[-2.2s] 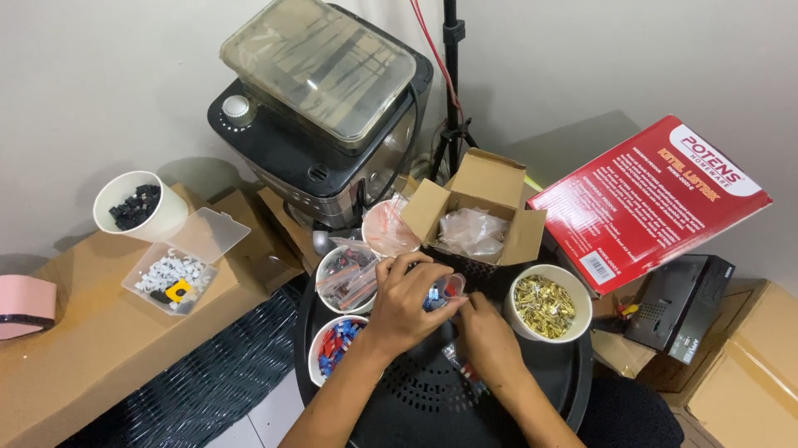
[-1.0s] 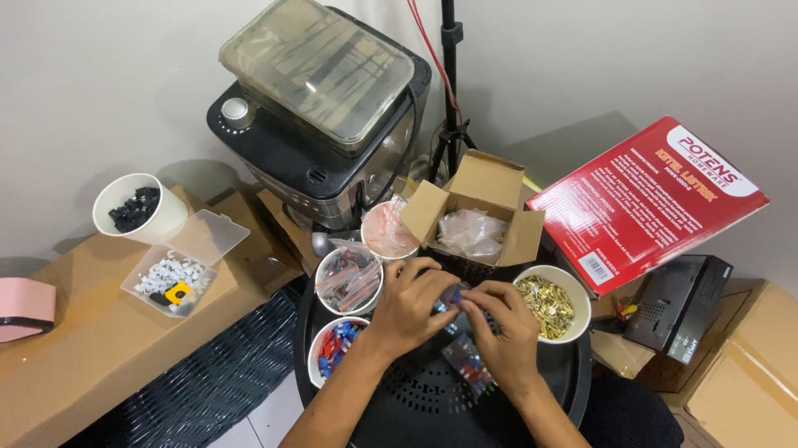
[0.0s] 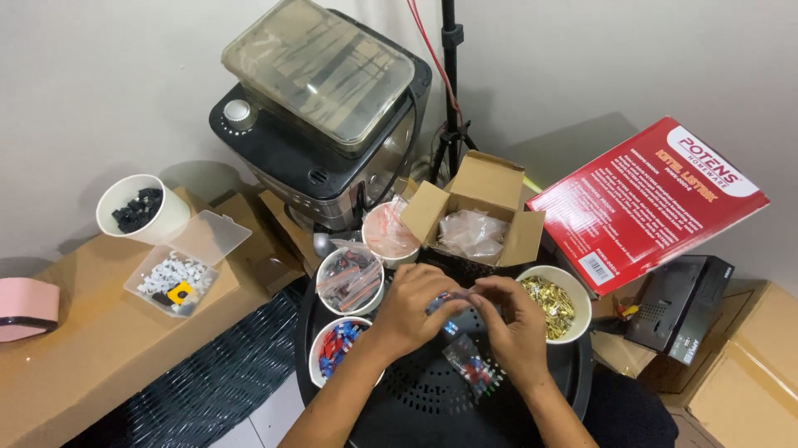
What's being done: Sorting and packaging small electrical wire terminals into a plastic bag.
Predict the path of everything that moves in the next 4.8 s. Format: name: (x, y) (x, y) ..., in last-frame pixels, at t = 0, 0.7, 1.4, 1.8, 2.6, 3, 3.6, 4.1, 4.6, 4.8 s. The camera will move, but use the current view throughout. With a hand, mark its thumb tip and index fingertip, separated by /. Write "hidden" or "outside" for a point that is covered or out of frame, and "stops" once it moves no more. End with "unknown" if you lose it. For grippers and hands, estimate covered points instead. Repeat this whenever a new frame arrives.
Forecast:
small clear zip bag of blue terminals: (449, 305) (453, 311) (451, 314) (454, 319) (454, 318) (458, 326) (466, 343) (477, 352) stops
left hand: (467, 303)/(462, 295) (456, 292)/(458, 293) (460, 298)/(454, 297) (460, 301)/(460, 303) (458, 298)/(455, 302) (461, 304)/(459, 308) (467, 306)/(462, 302) (473, 388)/(478, 349) (471, 407)/(477, 356) (470, 406)/(476, 355)
right hand: (473, 298)/(474, 283) (470, 300)/(464, 297) (472, 299)/(467, 300) (470, 300)/(467, 303) (471, 302)/(468, 308) (469, 304)/(464, 309) (481, 322)/(482, 323) (479, 376)/(477, 370) (470, 384)/(469, 369) (468, 384)/(468, 367)

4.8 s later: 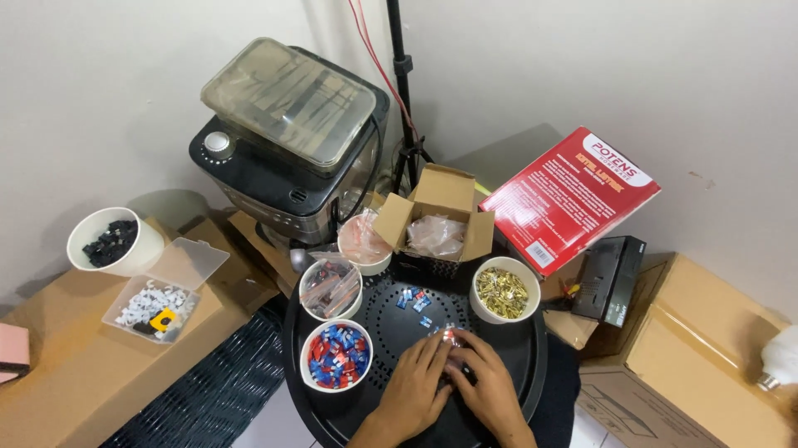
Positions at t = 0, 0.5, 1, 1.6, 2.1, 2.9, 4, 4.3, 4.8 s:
small clear zip bag of red and blue terminals: hidden (466, 325) (471, 320) (473, 331) (476, 333) (480, 338) stops
white paper cup of red and blue terminals: (337, 356) (337, 356) (337, 356) (337, 356) (339, 349) (362, 350) (380, 335) stops
left hand: (451, 384)/(452, 339) (454, 384)/(460, 343) (457, 384)/(463, 337) (442, 378)/(445, 361) (374, 368)/(328, 323) (376, 387)/(339, 322) (411, 367)/(386, 308) (410, 366)/(391, 308) (403, 363)/(386, 300)
right hand: (447, 366)/(446, 352) (461, 359)/(462, 342) (463, 353)/(466, 339) (468, 348)/(471, 335) (450, 350)/(455, 336) (375, 373)/(386, 320) (422, 345)/(412, 316) (404, 344)/(376, 332) (388, 344)/(366, 328)

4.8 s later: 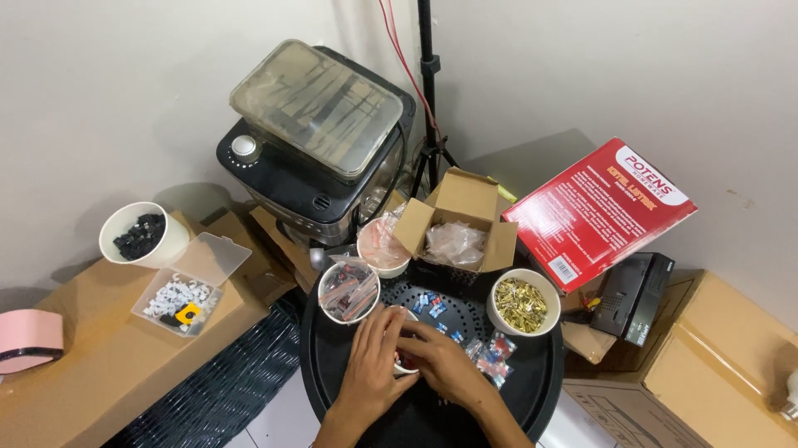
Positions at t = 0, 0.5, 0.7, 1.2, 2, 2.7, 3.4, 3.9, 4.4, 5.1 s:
left hand: (418, 372)/(404, 311) (425, 365)/(405, 313) (425, 365)/(405, 314) (431, 366)/(411, 322) stops
right hand: (405, 354)/(383, 338) (418, 347)/(396, 340) (425, 344)/(404, 330) (426, 351)/(408, 337) (441, 348)/(417, 326) (431, 346)/(410, 334) (424, 350)/(402, 340) (424, 353)/(402, 340) (426, 353)/(401, 338) (421, 342)/(407, 327)

